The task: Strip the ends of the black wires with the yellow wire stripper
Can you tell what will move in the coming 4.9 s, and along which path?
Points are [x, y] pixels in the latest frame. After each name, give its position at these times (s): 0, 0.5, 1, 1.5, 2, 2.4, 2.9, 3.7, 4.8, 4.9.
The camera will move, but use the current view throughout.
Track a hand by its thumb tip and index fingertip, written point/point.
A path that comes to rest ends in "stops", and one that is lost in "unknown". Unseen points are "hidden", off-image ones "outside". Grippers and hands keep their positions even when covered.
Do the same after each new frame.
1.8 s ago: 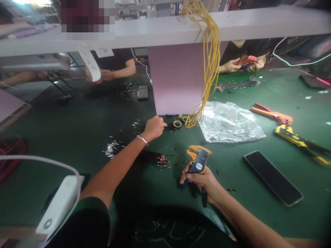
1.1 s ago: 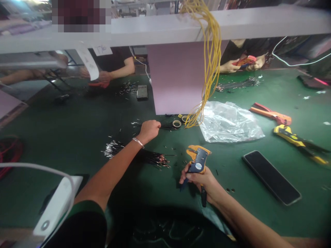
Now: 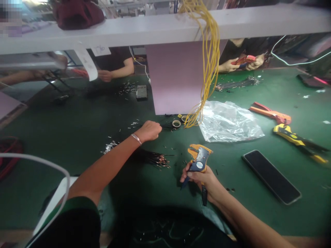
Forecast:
yellow and blue wire stripper: [199, 163] [198, 163] [199, 163] [199, 162] [202, 161] [207, 158] [225, 153] [207, 159] [204, 160] [204, 160]
thin black wire: [155, 130] [158, 125] [167, 128] [168, 128] [165, 132] [169, 145] [173, 148] [156, 153] stops
left hand: [155, 132]/[156, 133] [161, 125]/[160, 126] [170, 130]/[169, 132] [169, 129]/[169, 132] [164, 136]/[166, 138] [169, 148]/[172, 151] [173, 152]/[176, 151] [155, 151]/[158, 154] stops
right hand: [188, 175]/[187, 171] [187, 175]/[187, 170] [188, 174]/[188, 170] [188, 173]/[188, 169] [191, 172]/[191, 168] [195, 167]/[195, 164] [210, 158]/[210, 155] [196, 168]/[195, 164] [193, 171]/[193, 167] [192, 171]/[193, 167]

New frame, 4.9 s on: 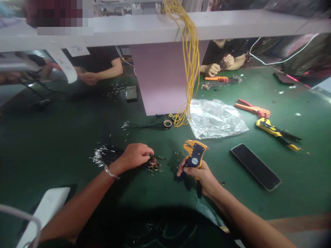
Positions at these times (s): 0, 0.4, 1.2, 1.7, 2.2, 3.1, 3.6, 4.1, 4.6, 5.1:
yellow and blue wire stripper: [194, 158] [194, 159] [192, 161] [192, 160] [192, 161] [191, 169] [187, 183] [187, 184] [190, 179] [191, 160]
thin black wire: [148, 156] [147, 158] [156, 151] [164, 158] [169, 164] [175, 170] [169, 175] [169, 176] [173, 175] [169, 165]
left hand: [147, 155]/[151, 158] [149, 155]/[150, 159] [160, 151]/[163, 152] [166, 159]/[173, 159] [175, 165]/[176, 166] [176, 178]/[185, 174] [172, 180]/[172, 187] [174, 182]/[172, 187] [180, 180]/[177, 186] [172, 165]/[176, 168]
right hand: [184, 170]/[184, 166] [184, 170]/[184, 166] [182, 173]/[181, 169] [183, 176]/[180, 169] [182, 175]/[180, 170] [186, 173]/[183, 171] [188, 177]/[184, 170] [189, 177]/[185, 174] [188, 176]/[189, 178] [185, 166]/[189, 169]

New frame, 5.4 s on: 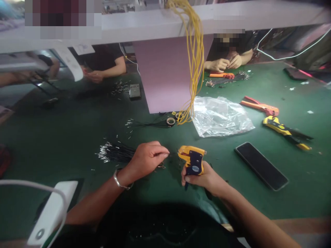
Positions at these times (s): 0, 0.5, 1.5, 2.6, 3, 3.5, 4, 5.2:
yellow and blue wire stripper: [193, 164] [189, 167] [189, 168] [189, 169] [189, 169] [188, 169] [188, 169] [189, 172]
thin black wire: [164, 153] [165, 155] [165, 158] stops
left hand: [166, 153]/[169, 156] [167, 155]/[169, 158] [167, 157]/[169, 161] [166, 156]/[169, 161] [167, 157]/[169, 162] [166, 156]/[169, 162] [165, 157]/[168, 162] [165, 161]/[167, 164]
right hand: [184, 178]/[185, 175] [182, 187]/[181, 183] [180, 187]/[182, 185] [178, 186]/[183, 186] [178, 186]/[183, 187] [178, 187]/[182, 184] [177, 186]/[182, 185] [177, 187]/[182, 187]

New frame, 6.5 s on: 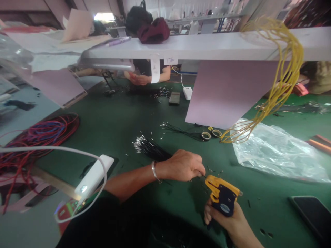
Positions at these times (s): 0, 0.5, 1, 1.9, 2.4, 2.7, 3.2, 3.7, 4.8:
yellow and blue wire stripper: [223, 198] [223, 199] [222, 204] [222, 206] [217, 203] [218, 203] [220, 200] [221, 189] [234, 183]
thin black wire: [200, 173] [200, 174] [199, 176] [199, 177] [197, 175] [197, 174] [197, 170] [192, 161] [198, 165]
left hand: [199, 174]/[201, 177] [199, 175]/[202, 178] [198, 177]/[200, 181] [199, 178]/[200, 181] [198, 175]/[199, 179] [201, 175]/[200, 179] [202, 170]/[201, 175] [197, 161]/[196, 167] [200, 166]/[201, 169]
right hand: [205, 203]/[208, 207] [204, 203]/[208, 209] [204, 206]/[208, 212] [205, 206]/[208, 214] [201, 207]/[205, 211] [201, 204]/[206, 208] [202, 203]/[208, 206] [205, 197]/[211, 199] [215, 188]/[216, 188]

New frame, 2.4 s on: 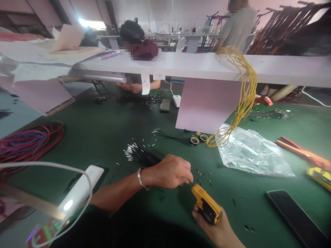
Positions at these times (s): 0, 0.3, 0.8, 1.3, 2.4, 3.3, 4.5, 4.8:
yellow and blue wire stripper: [207, 206] [207, 206] [210, 203] [210, 191] [220, 184] [226, 185] stops
thin black wire: [187, 180] [187, 179] [187, 175] [183, 167] [188, 170] [196, 188] [195, 180] [194, 182]
left hand: [188, 180]/[189, 184] [190, 180]/[190, 183] [191, 175]/[191, 179] [187, 166]/[186, 172] [190, 171]/[191, 174] [197, 188]/[199, 190] [196, 181]/[197, 185] [195, 183]/[197, 185]
right hand: [192, 212]/[197, 215] [193, 208]/[197, 212] [193, 208]/[199, 210] [196, 201]/[202, 202] [204, 191]/[205, 191] [210, 190]/[211, 190] [208, 189]/[209, 188] [210, 187]/[210, 188]

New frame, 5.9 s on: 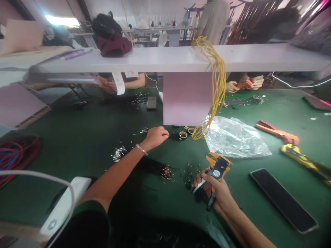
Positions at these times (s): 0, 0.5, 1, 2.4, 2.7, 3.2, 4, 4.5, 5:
yellow and blue wire stripper: [217, 171] [216, 172] [213, 172] [213, 174] [214, 174] [214, 173] [214, 173] [214, 174] [213, 184]
thin black wire: [164, 136] [164, 128] hidden hidden hidden hidden hidden hidden hidden
thin black wire: hidden hidden [153, 141] [158, 138] [160, 140] [162, 139] [163, 135] [164, 140] [164, 166]
left hand: [166, 136]/[168, 137] [166, 131]/[169, 129] [152, 142]/[153, 144] [152, 136]/[157, 130] [159, 142]/[163, 132] [161, 139]/[163, 133] [163, 135]/[163, 135] [165, 143]/[165, 142] [162, 166]/[162, 167]
right hand: [202, 174]/[204, 175] [201, 175]/[203, 177] [200, 177]/[202, 178] [198, 177]/[201, 179] [199, 177]/[201, 179] [200, 176]/[201, 178] [200, 176]/[201, 177] [198, 178]/[200, 179] [195, 187]/[197, 188]

